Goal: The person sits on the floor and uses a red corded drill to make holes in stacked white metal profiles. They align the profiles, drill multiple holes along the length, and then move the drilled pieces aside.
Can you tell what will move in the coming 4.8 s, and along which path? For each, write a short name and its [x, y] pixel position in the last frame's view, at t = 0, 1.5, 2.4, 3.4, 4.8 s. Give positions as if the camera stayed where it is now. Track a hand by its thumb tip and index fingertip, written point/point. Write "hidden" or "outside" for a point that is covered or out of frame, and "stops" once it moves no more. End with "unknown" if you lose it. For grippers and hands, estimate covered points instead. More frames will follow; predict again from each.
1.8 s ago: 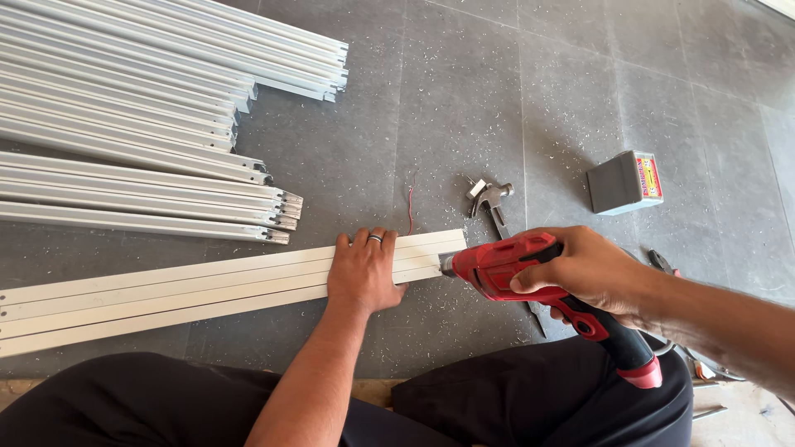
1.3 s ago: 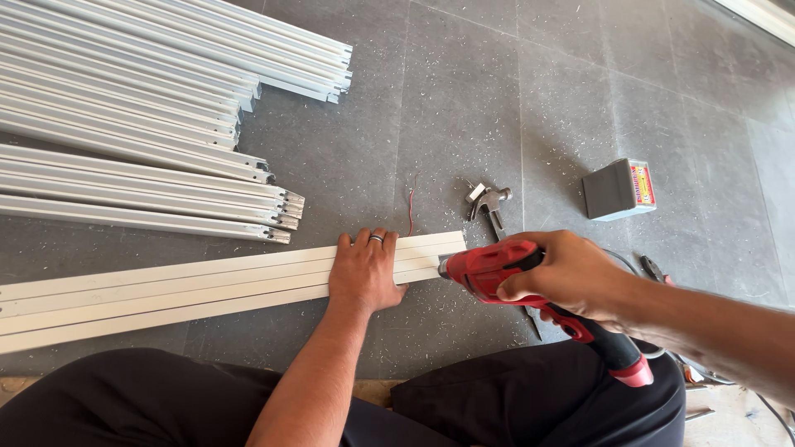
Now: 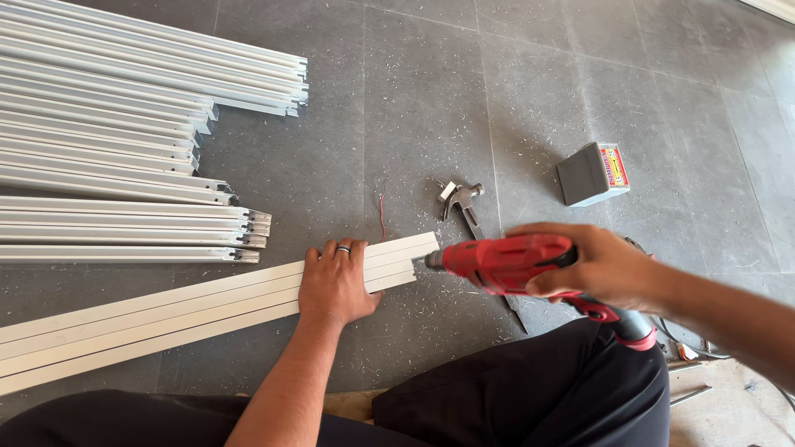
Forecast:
red corded drill: [522, 264] [494, 256] [454, 255] [461, 262] [445, 265]
bunch of four white metal profiles: [211, 309] [207, 311] [195, 317] [202, 317] [207, 319]
right hand: [529, 288]/[507, 236] [489, 279]/[481, 234] [419, 257]/[433, 243] [466, 296]/[456, 242] [455, 299]/[445, 246]

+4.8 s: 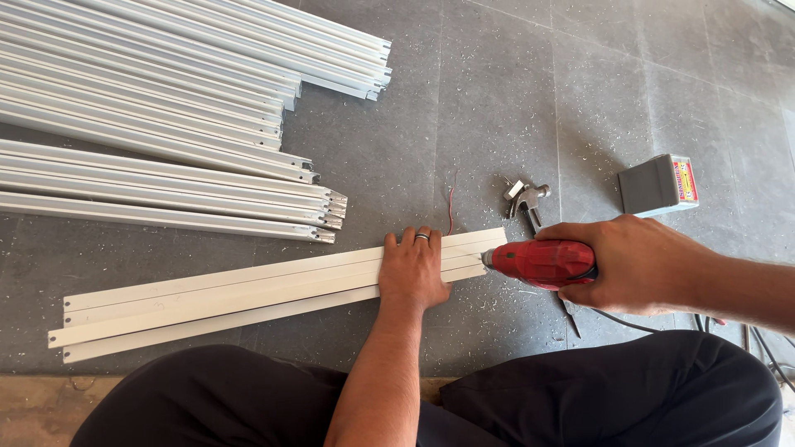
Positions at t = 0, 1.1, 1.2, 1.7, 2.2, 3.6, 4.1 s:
red corded drill: [547, 263] [544, 261] [539, 263] [565, 252] [605, 243] [582, 250] [646, 228]
right hand: [560, 297]/[543, 244] [567, 295]/[528, 244] [566, 296]/[522, 246] [586, 286]/[544, 228] [620, 277]/[592, 215] [603, 278]/[564, 227] [661, 255]/[638, 200]

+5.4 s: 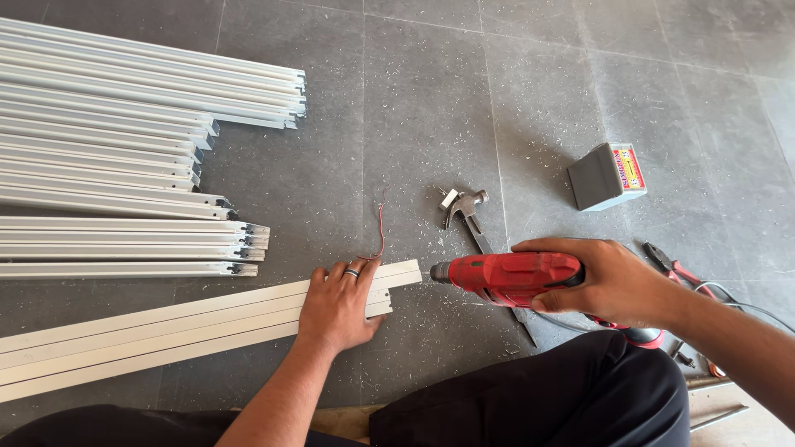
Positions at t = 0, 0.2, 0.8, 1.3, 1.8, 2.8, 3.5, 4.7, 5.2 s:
red corded drill: [519, 277] [516, 275] [515, 275] [509, 271] [474, 259] [466, 254] [494, 261] [491, 258] [475, 256]
right hand: [525, 306]/[513, 252] [519, 304]/[512, 252] [516, 305]/[512, 248] [509, 303]/[501, 246] [482, 293]/[467, 241] [498, 288]/[463, 245] [522, 296]/[481, 236] [518, 292]/[478, 231] [461, 272]/[464, 255]

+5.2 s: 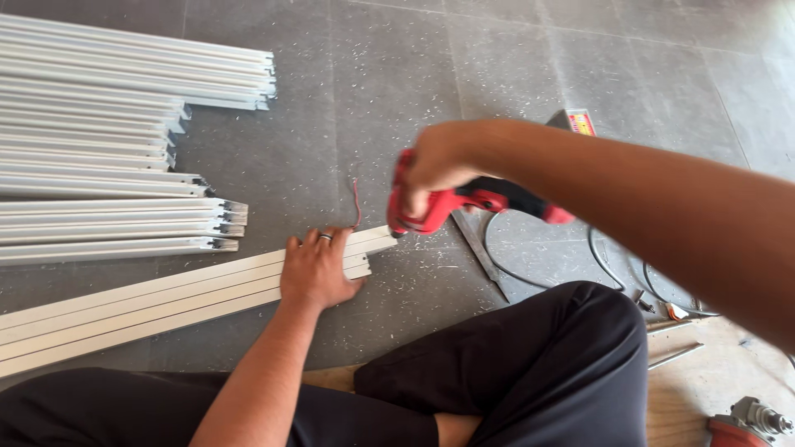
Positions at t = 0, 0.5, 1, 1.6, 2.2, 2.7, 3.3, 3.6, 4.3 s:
right hand: [424, 219]/[428, 206] [447, 231]/[431, 205] [461, 236]/[435, 193] [466, 237]/[435, 191] [468, 238]/[437, 193] [468, 237]/[433, 194] [470, 239]/[430, 201] stops

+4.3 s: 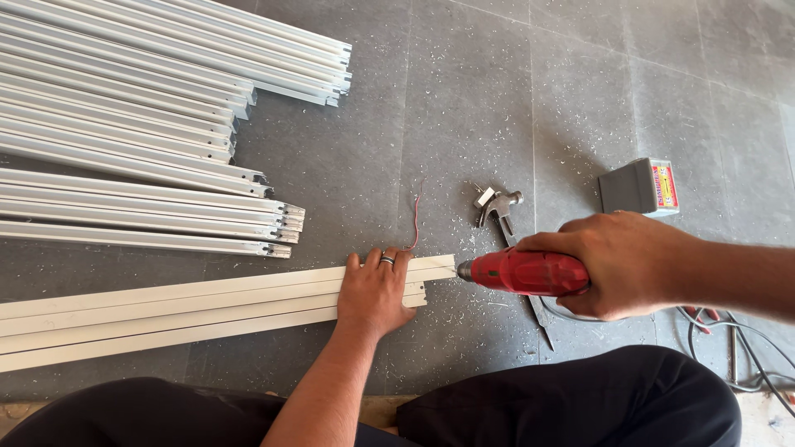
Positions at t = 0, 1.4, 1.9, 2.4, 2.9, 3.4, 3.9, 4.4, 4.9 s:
red corded drill: [532, 272] [528, 322] [545, 317] [605, 260] [610, 262] [611, 261] [624, 249] [562, 281] [554, 282]
bunch of four white metal profiles: [221, 308] [219, 322] [217, 315] [214, 303] [233, 287] [236, 290] [223, 294] [200, 308] [202, 307]
right hand: [564, 309]/[513, 250] [571, 371]/[526, 296] [573, 367]/[560, 293] [658, 298]/[600, 243] [658, 300]/[591, 248] [658, 299]/[593, 246] [671, 284]/[614, 244] [566, 312]/[553, 254] [552, 315]/[547, 256]

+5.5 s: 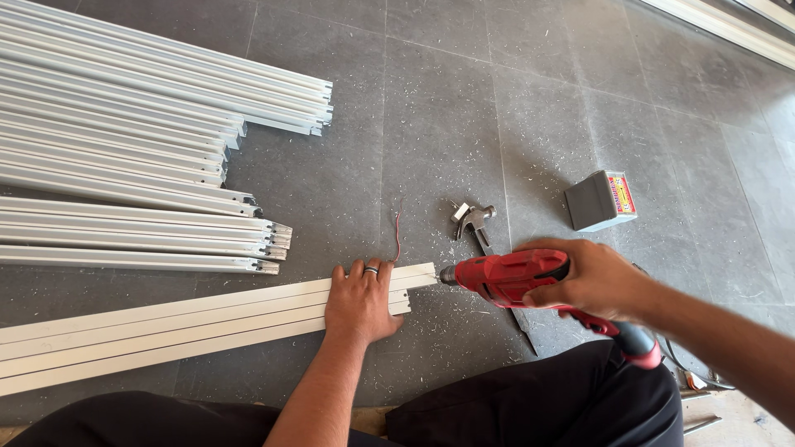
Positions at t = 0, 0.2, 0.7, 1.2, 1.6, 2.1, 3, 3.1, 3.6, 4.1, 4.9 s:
red corded drill: [522, 278] [503, 288] [500, 287] [505, 295] [506, 285] [487, 272] [558, 200] [582, 170] [542, 268] [532, 270] [497, 255]
bunch of four white metal profiles: [209, 323] [206, 324] [202, 333] [203, 334] [200, 330] [206, 324] [217, 317] [224, 318] [227, 313] [228, 315] [224, 319]
right hand: [518, 304]/[513, 256] [506, 322]/[498, 262] [528, 314]/[482, 265] [553, 325]/[483, 279] [554, 313]/[481, 273] [521, 284]/[461, 257] [600, 241]/[544, 180] [610, 219]/[572, 152] [559, 299]/[536, 244] [552, 302]/[525, 246] [522, 288]/[484, 244]

